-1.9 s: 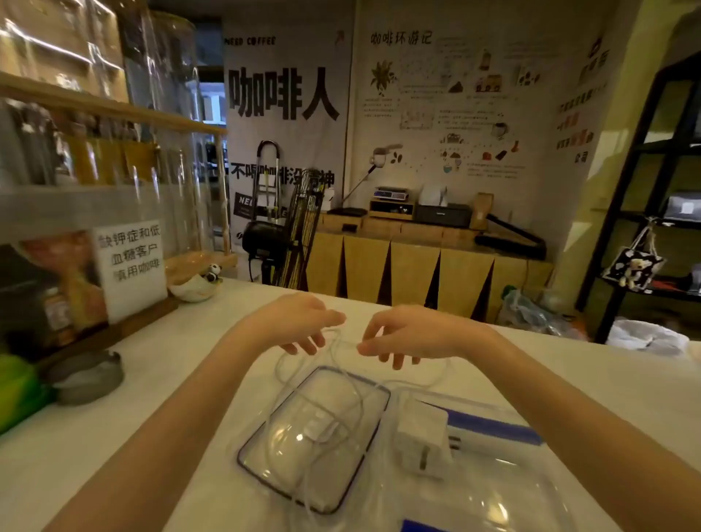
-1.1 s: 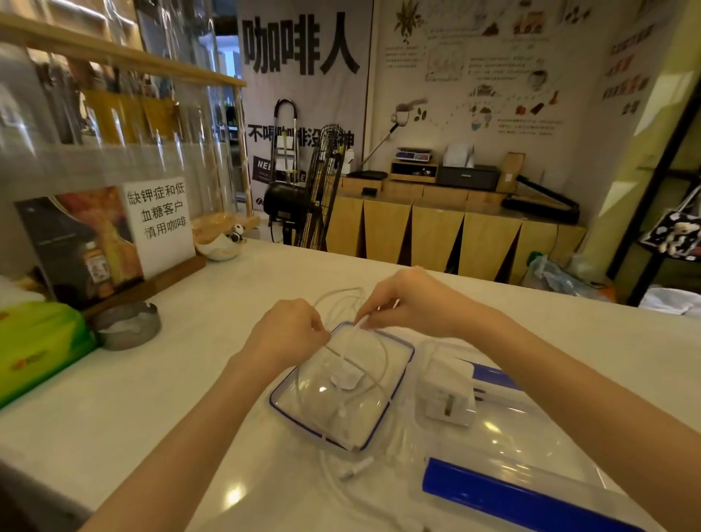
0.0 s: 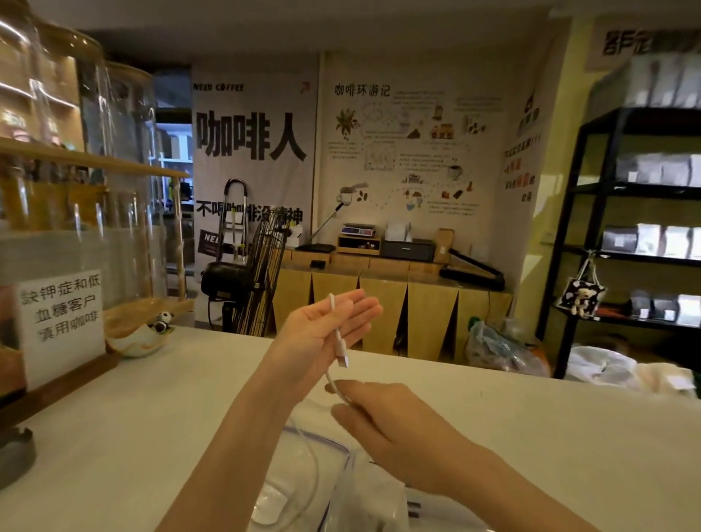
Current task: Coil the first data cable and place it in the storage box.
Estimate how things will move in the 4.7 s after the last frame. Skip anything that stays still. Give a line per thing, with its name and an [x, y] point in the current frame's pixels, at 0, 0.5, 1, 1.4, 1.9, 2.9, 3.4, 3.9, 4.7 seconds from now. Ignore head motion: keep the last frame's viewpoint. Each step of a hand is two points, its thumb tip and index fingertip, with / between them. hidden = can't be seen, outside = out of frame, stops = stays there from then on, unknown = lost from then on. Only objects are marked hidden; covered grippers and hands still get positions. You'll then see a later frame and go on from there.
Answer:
white USB data cable: [334, 351] [359, 362] [349, 326] [289, 338] [308, 343] [271, 324] [252, 357] [271, 318] [299, 367]
left hand: [350, 305]/[368, 290] [386, 348]/[399, 370] [359, 288]/[401, 307] [286, 279]/[317, 278] [333, 305]/[343, 351] [260, 260]/[290, 261] [306, 305]/[293, 370] [295, 271]/[299, 296] [339, 326]/[345, 364]
right hand: [324, 403]/[323, 396] [371, 356]/[369, 345] [375, 313]/[355, 316] [294, 410]/[275, 385] [338, 318]/[322, 300] [288, 403]/[269, 395] [291, 346]/[272, 333] [320, 315]/[298, 300] [345, 378]/[315, 391]

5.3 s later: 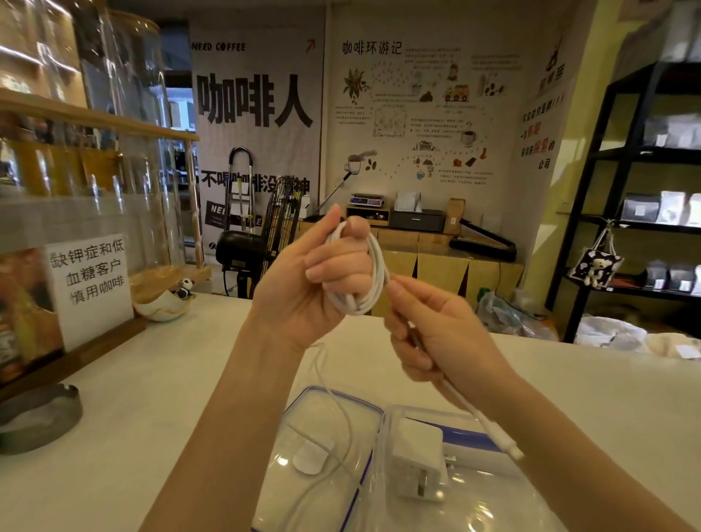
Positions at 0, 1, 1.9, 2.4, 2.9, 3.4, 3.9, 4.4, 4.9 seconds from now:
white USB data cable: [361, 272] [424, 331] [477, 327] [476, 316] [478, 345] [454, 326] [466, 311] [484, 310] [493, 334]
left hand: [352, 205]/[374, 224] [438, 284]/[433, 367] [463, 296]/[463, 308] [457, 295]/[472, 319] [466, 318]/[460, 349] [441, 303]/[436, 339] [454, 288]/[465, 326] [457, 286]/[460, 334] [467, 298]/[450, 345]
right hand: [387, 289]/[360, 282] [421, 321]/[411, 264] [469, 286]/[477, 319] [477, 282]/[476, 313] [475, 309]/[438, 325] [451, 310]/[444, 301] [456, 288]/[477, 263] [503, 262]/[450, 311] [510, 293]/[503, 365]

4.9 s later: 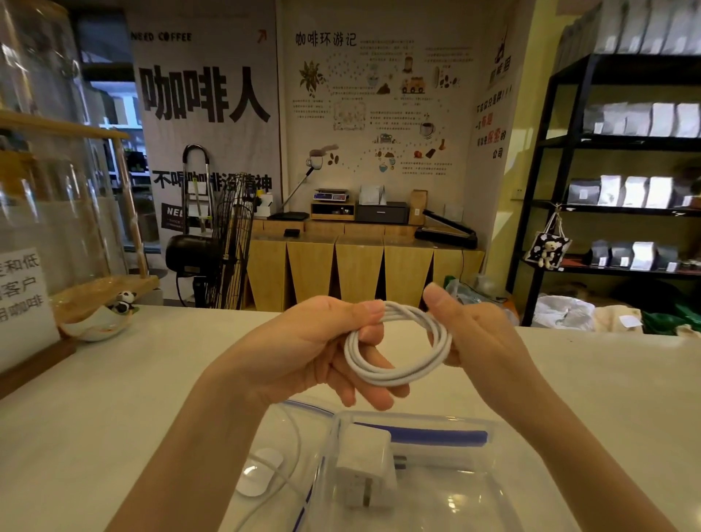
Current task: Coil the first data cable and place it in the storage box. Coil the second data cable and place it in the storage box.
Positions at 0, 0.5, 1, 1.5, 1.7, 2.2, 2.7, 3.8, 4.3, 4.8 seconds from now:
white USB data cable: [398, 343] [446, 426] [478, 481] [469, 496] [469, 491] [473, 497] [463, 506] stops
white USB data cable: [287, 466] [287, 466] [287, 466] [287, 466] [287, 466] [287, 466] [280, 527] [259, 379] [264, 297] [311, 276]
left hand: [387, 300]/[369, 353] [439, 382]/[419, 427] [479, 445]/[472, 442] [469, 459]/[448, 459] [444, 449]/[448, 445] [444, 489]/[444, 488] [330, 428]/[335, 415] [303, 368]/[338, 372] [281, 227]/[319, 205] [300, 246]/[326, 240]
right hand: [431, 292]/[430, 366] [457, 366]/[474, 442] [487, 461]/[501, 486] [482, 468]/[497, 466] [485, 463]/[491, 460] [503, 478]/[493, 464] [324, 425]/[310, 419] [283, 307]/[279, 317] [288, 304]/[259, 329] [306, 305]/[299, 328]

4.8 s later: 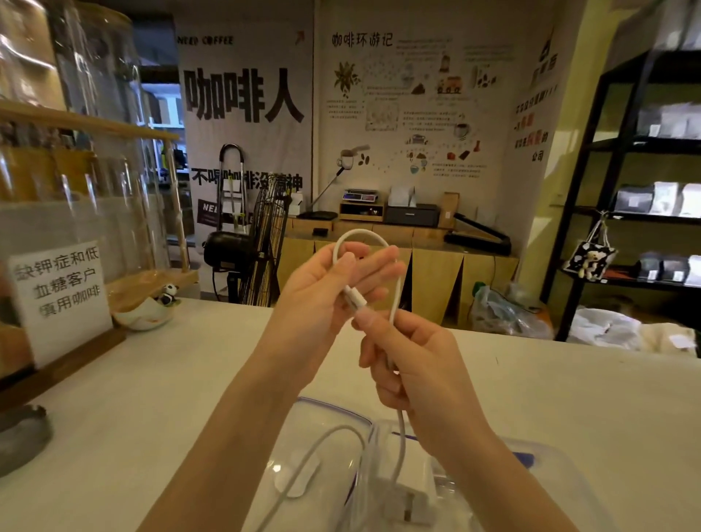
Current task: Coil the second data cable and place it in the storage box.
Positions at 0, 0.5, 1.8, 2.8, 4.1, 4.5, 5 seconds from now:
white USB data cable: [378, 291] [367, 321] [396, 362] [363, 328] [420, 340] [364, 324] [365, 331]
left hand: [354, 254]/[380, 250] [348, 258]/[390, 252] [412, 327]/[434, 348] [338, 254]/[363, 243] [394, 265]/[404, 280] [303, 247]/[326, 246] [359, 264]/[381, 268]
right hand: [361, 316]/[351, 338] [358, 334]/[354, 357] [407, 349]/[395, 366] [367, 386]/[343, 387] [386, 331]/[381, 350] [359, 362]/[332, 342] [364, 375]/[338, 365]

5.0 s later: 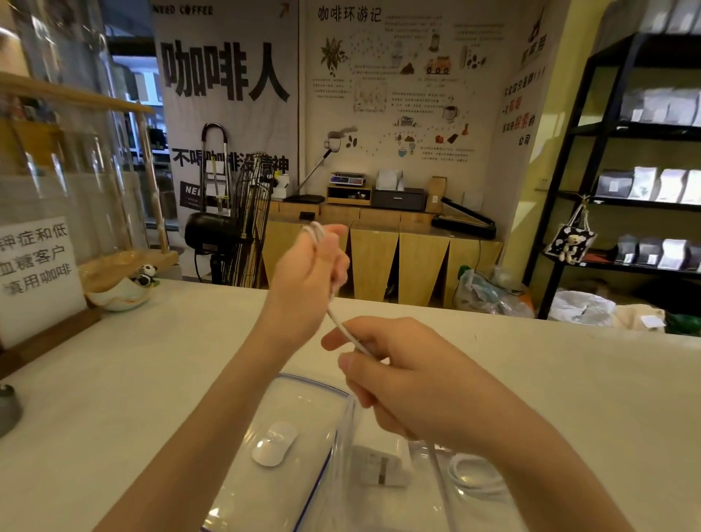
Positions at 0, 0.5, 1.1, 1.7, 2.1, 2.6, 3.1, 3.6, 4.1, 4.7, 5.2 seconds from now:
white USB data cable: [329, 291] [354, 326] [326, 281] [373, 330] [347, 261] [365, 296] [375, 311] [378, 303] [398, 286] [403, 309] [392, 313]
left hand: [333, 234]/[355, 238] [379, 284]/[366, 345] [296, 217]/[334, 215] [405, 282]/[397, 365] [329, 214]/[375, 224] [389, 278]/[391, 317] [373, 240]/[368, 314] [384, 254]/[396, 284] [401, 288]/[405, 293] [397, 295]/[393, 324] [392, 296]/[388, 324]
right hand: [334, 341]/[310, 333] [424, 298]/[403, 293] [339, 334]/[313, 334] [424, 301]/[403, 307] [358, 315]/[342, 316] [374, 330]/[371, 341] [389, 266]/[366, 280] [397, 258]/[375, 287] [425, 248]/[408, 285] [417, 269]/[428, 291] [405, 265]/[369, 265]

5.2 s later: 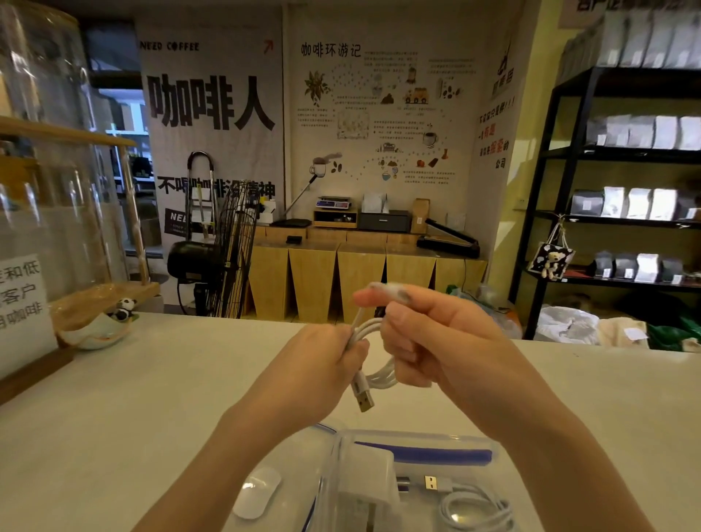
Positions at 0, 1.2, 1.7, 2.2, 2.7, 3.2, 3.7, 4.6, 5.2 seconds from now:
white USB data cable: [372, 351] [379, 323] [363, 301] [391, 347] [432, 404] [421, 389] [417, 355] [450, 371] [456, 366]
left hand: [373, 331]/[370, 361] [372, 317]/[372, 352] [344, 288]/[340, 323] [382, 333]/[380, 370] [424, 382]/[420, 416] [416, 377]/[407, 409] [406, 339]/[410, 373] [455, 378]/[460, 391] [449, 370]/[467, 397]
right hand: [383, 304]/[346, 305] [390, 303]/[388, 290] [413, 276]/[393, 316] [416, 324]/[392, 365] [455, 400]/[436, 411] [448, 385]/[441, 394] [476, 384]/[445, 374] [446, 363]/[476, 381] [448, 363]/[432, 360]

